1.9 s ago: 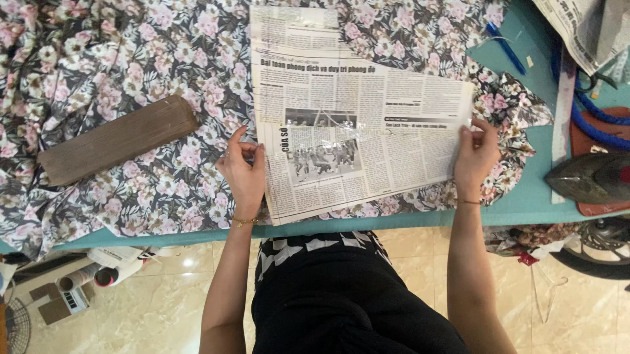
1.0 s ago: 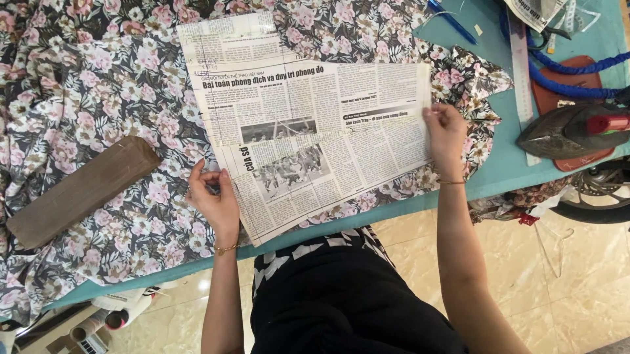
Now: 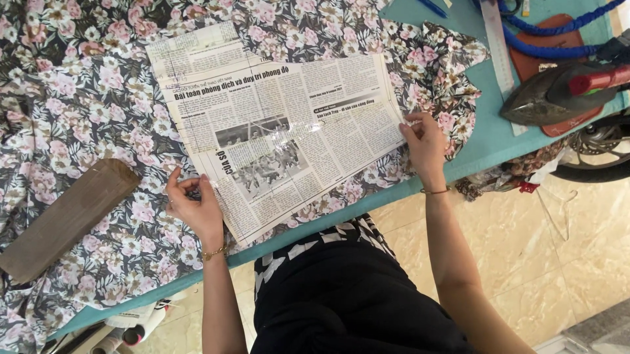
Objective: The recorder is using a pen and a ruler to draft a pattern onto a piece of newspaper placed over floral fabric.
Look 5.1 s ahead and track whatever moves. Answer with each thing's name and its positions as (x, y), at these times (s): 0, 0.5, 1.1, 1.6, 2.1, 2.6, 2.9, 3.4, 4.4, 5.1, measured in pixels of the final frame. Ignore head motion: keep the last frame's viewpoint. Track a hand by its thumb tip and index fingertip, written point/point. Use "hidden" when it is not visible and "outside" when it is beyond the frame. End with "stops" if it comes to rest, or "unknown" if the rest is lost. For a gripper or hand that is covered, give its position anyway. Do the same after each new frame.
brown wooden block: (68, 220) (68, 220) (68, 220) (68, 220) (68, 220) (68, 220) (68, 220) (68, 220) (226, 134) (291, 98)
left hand: (205, 178)/(179, 168) (209, 179)/(181, 169) (208, 181)/(186, 171) (211, 176)/(187, 168) (211, 173)/(188, 164) (245, 166)/(211, 146) (238, 148)/(208, 124) (175, 164)/(127, 146) (267, 160)/(250, 106) (315, 128)/(312, 80)
right hand: (402, 126)/(407, 118) (379, 106)/(388, 79) (393, 88)/(400, 58) (373, 125)/(378, 96) (371, 122)/(377, 97) (370, 124)/(375, 100) (371, 125)/(377, 102) stops

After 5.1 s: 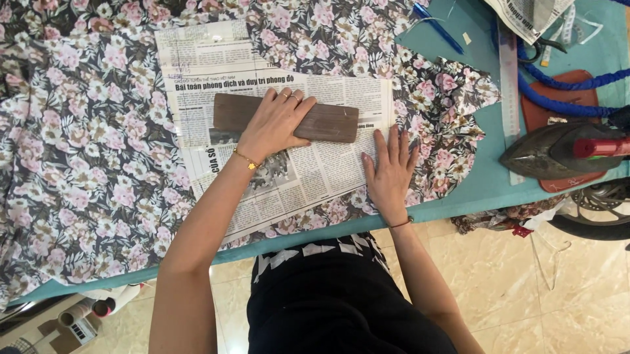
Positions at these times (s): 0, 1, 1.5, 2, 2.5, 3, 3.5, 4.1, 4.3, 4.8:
loose curled newspaper sheet: (522, 15) (522, 15) outside outside outside stops
grey French curve: (544, 14) (544, 14) outside outside outside stops
left hand: (308, 148)/(312, 101) (377, 151)/(383, 105) (379, 148)/(383, 103) (380, 148)/(384, 104) (378, 143)/(381, 98) (382, 145)/(383, 127) (420, 202)/(422, 186) (417, 223)/(417, 209) (417, 226)/(416, 214) (433, 234)/(438, 222)
right hand: (365, 155)/(378, 131) (470, 50)/(486, 27) outside unknown

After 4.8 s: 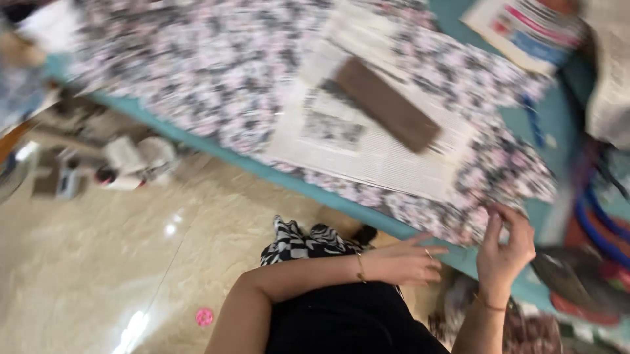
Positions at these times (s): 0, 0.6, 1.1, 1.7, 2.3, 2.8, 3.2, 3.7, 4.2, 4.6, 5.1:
clear ruler with red markings: (561, 211) (561, 211) (561, 211) (561, 211) (561, 211) (561, 211) (561, 211) (561, 211) (576, 238) (572, 234) (546, 193)
thin blue pen: hidden hidden hidden hidden hidden hidden hidden (614, 227) (595, 261) (583, 282) (567, 244)
left hand: (423, 287)/(433, 280) (457, 278)/(472, 271) (486, 262)/(502, 252) (512, 250)/(528, 245) (513, 237)/(534, 234) (531, 234)/(544, 224) (530, 232)/(544, 226) (485, 232)/(496, 222) (413, 213)/(418, 206) (383, 207)/(392, 199) (387, 208)/(397, 202)
right hand: (495, 213)/(495, 211) outside outside outside outside unknown

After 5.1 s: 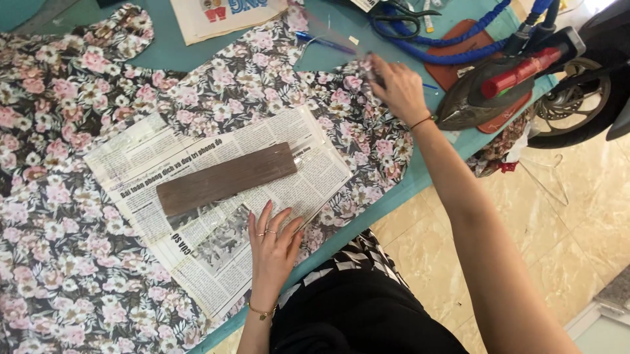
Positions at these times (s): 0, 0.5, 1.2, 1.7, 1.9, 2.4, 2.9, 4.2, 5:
clear ruler with red markings: (372, 67) (354, 71) (357, 189) (382, 192) (361, 203) (356, 201) (359, 197) (350, 203) (346, 196)
thin blue pen: (421, 85) (393, 79) hidden hidden hidden (409, 244) (414, 243) (323, 109) (306, 111)
left hand: (302, 233)/(301, 222) (306, 228)/(306, 217) (310, 151)/(296, 132) (297, 134)/(288, 117) (287, 129)/(282, 118) (321, 157)/(288, 117) (324, 160)/(290, 116) (320, 167)/(295, 124) (319, 167)/(294, 121)
right hand: (369, 78)/(375, 56) (344, 82)/(350, 54) (366, 222)/(371, 198) (383, 233)/(395, 209) (368, 240)/(377, 215) (361, 235)/(369, 207) (366, 233)/(372, 207) (310, 111)/(313, 113) (292, 112)/(300, 112)

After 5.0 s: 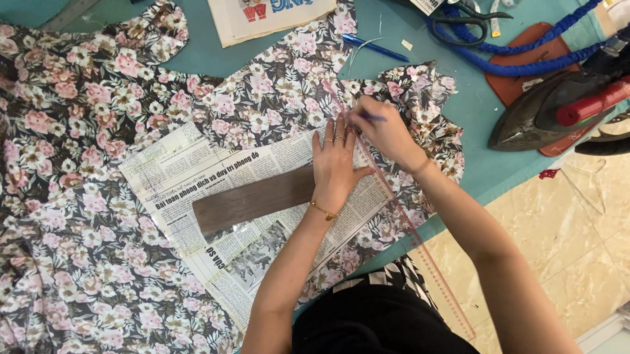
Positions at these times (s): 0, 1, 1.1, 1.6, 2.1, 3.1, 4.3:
clear ruler with red markings: (399, 208) (407, 225) (402, 225) (395, 201) (399, 205) (397, 196) (410, 210)
thin blue pen: (366, 117) (378, 91) (340, 108) (311, 146) (284, 151) (225, 162) (379, 91)
left hand: (370, 175)/(348, 124) (369, 169)/(354, 128) (370, 167)/(351, 120) (376, 164)/(356, 133) (370, 152)/(354, 126) (379, 148)/(360, 125) (383, 171)/(356, 119)
right hand: (350, 118)/(358, 118) (358, 98)/(356, 98) (327, 113)/(325, 113) (302, 148)/(307, 145) (275, 160)/(276, 155) (219, 169)/(223, 166) (369, 93)/(376, 98)

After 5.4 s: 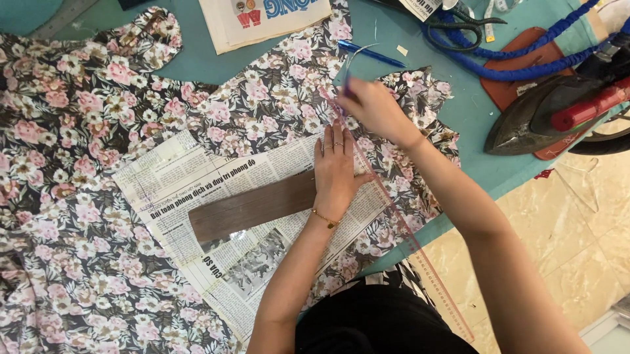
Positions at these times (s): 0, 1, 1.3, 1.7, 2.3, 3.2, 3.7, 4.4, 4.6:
clear ruler with red markings: (397, 216) (392, 199) (392, 199) (389, 197) (388, 198) (385, 200) stops
thin blue pen: (345, 90) (415, 189) (415, 190) (411, 193) (398, 171) (415, 200) (399, 190) (397, 188) (427, 231)
left hand: (371, 180)/(343, 129) (377, 180)/(343, 131) (375, 181)/(343, 131) (375, 182)/(343, 131) (374, 181)/(343, 132) (375, 189)/(346, 142) (374, 193)/(351, 155) stops
right hand: (338, 98)/(344, 100) (407, 189)/(405, 187) (408, 189)/(406, 186) (403, 192)/(403, 189) (389, 177)/(395, 177) (406, 203)/(411, 202) (395, 192)/(398, 190) (389, 188)/(393, 189) (417, 233)/(416, 230)

